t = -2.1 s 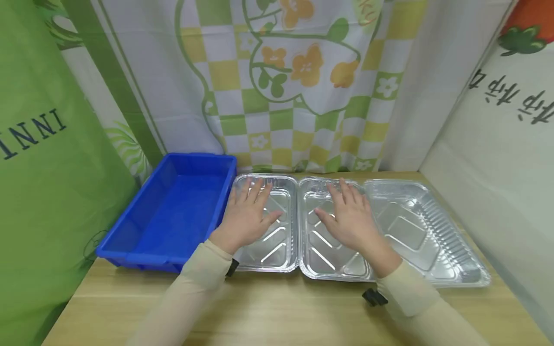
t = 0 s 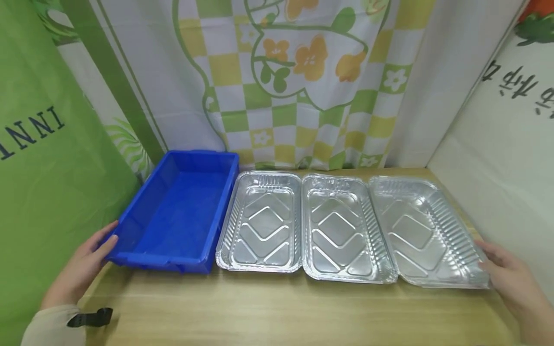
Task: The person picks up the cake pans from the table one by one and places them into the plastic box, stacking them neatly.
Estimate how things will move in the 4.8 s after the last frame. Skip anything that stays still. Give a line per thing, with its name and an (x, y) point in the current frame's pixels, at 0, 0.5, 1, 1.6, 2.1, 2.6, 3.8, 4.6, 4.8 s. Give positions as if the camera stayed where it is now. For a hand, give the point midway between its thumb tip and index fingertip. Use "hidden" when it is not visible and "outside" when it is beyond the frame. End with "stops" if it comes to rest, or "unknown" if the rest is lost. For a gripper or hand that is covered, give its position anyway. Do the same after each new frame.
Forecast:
aluminum foil cake pan: (422, 232) (425, 232) (435, 229) (414, 217) (379, 209) (345, 203) (260, 195) (213, 202) (206, 199)
right hand: (472, 246) (479, 251) (498, 245) (476, 233) (435, 219) (396, 208) (314, 193) (260, 215) (250, 215)

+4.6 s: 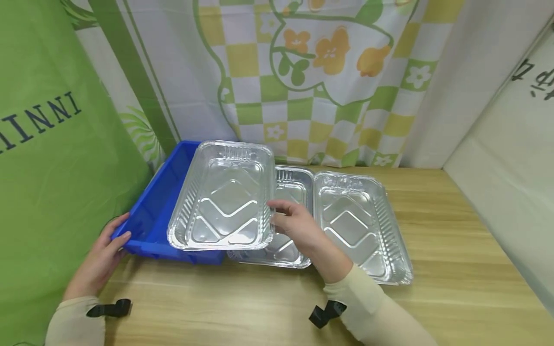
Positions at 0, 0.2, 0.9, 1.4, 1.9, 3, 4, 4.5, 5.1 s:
aluminum foil cake pan: (226, 195) (219, 192) (190, 179) (195, 193) (195, 199) stops
right hand: (273, 211) (264, 210) (229, 193) (228, 194) (239, 199) (366, 204) (399, 227) stops

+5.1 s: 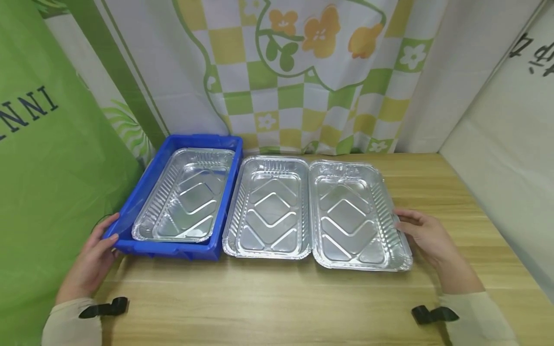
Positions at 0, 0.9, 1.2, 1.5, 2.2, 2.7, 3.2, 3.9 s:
aluminum foil cake pan: (356, 214) (356, 204) (354, 200) (349, 194) (322, 185) (294, 181) (269, 181) (228, 179)
right hand: (394, 217) (399, 209) (398, 205) (392, 200) (366, 191) (342, 187) (317, 185) (275, 183)

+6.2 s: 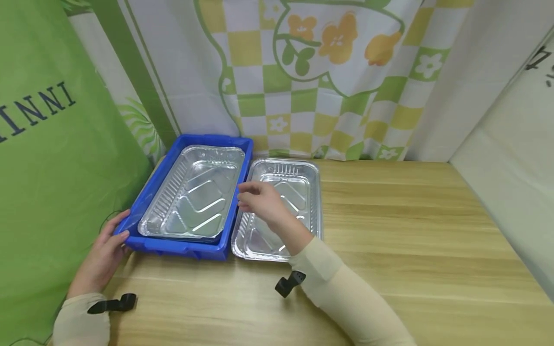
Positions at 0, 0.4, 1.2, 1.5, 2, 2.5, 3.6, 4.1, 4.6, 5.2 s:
aluminum foil cake pan: (280, 210) (280, 210) (280, 210) (280, 210) (280, 210) (280, 210) (281, 210) (284, 208) (285, 202) (287, 190)
right hand: (244, 192) (267, 191) (307, 191) (323, 192) (329, 210) (323, 215) (322, 214) (325, 212) (328, 207) (333, 196)

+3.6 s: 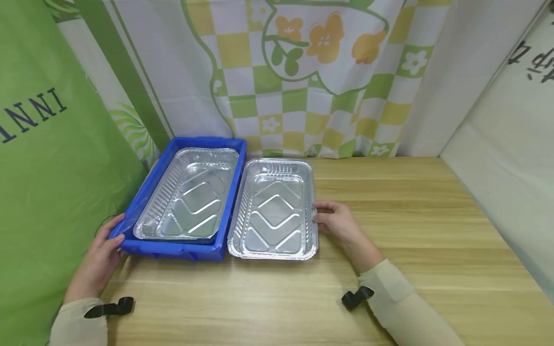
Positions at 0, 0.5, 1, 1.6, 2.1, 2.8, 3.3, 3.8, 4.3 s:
aluminum foil cake pan: (275, 209) (277, 207) (279, 200) (280, 188) (273, 182) (267, 180) (261, 178) (241, 181) hidden
right hand: (316, 212) (318, 209) (321, 204) (326, 194) (320, 188) (314, 185) (309, 184) (289, 184) unknown

